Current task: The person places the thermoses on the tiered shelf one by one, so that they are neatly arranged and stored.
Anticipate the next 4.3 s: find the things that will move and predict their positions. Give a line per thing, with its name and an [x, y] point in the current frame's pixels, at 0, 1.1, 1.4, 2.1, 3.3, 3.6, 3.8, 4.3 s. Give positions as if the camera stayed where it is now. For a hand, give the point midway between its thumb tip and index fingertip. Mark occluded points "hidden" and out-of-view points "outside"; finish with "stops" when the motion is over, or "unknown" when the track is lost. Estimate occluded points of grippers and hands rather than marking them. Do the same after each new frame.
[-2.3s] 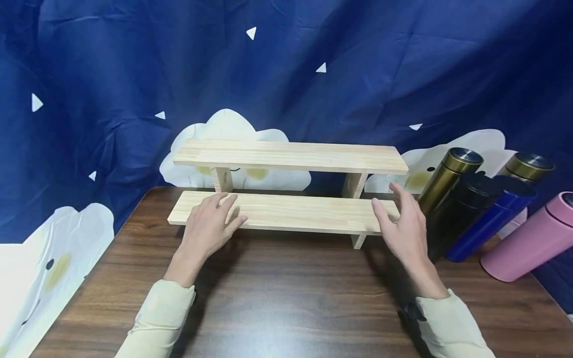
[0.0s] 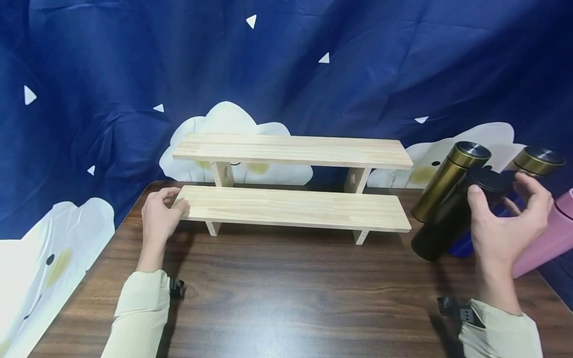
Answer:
black thermos: [457, 214] [457, 214] [457, 213] [451, 211] [450, 197] [452, 192] [449, 189] [424, 177]
right hand: [502, 178] [489, 183] [486, 182] [475, 178] [485, 147] [491, 141] [492, 141] [475, 141]

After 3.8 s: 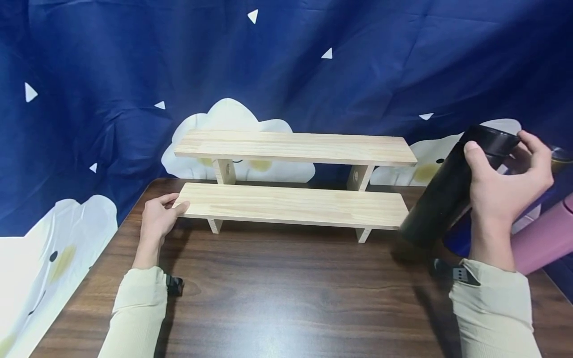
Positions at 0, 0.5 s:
black thermos: [454, 187] [428, 175]
right hand: [499, 138] [482, 138]

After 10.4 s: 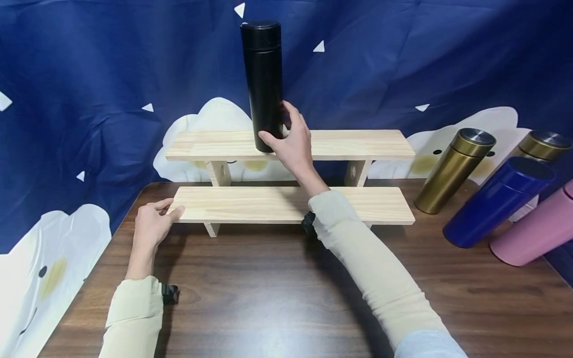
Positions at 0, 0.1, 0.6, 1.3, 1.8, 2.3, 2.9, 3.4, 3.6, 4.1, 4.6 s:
right hand: [278, 116] [280, 119] [313, 122] [350, 128] [376, 131] [405, 138] [440, 148] [460, 152] [467, 148] [476, 141] [480, 139]

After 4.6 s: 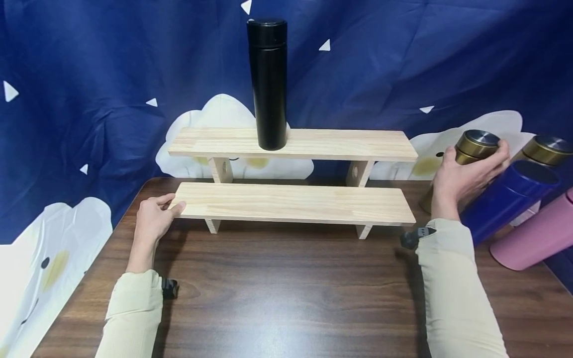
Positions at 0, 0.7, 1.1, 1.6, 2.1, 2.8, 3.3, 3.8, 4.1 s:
gold thermos: [457, 171] [454, 170] [453, 165] [453, 160] [455, 157] [452, 156] [448, 155] [440, 151] [432, 150]
right hand: [484, 142] [481, 143] [487, 135] [487, 125] [492, 118] [492, 117] [489, 114] [485, 112] [477, 109]

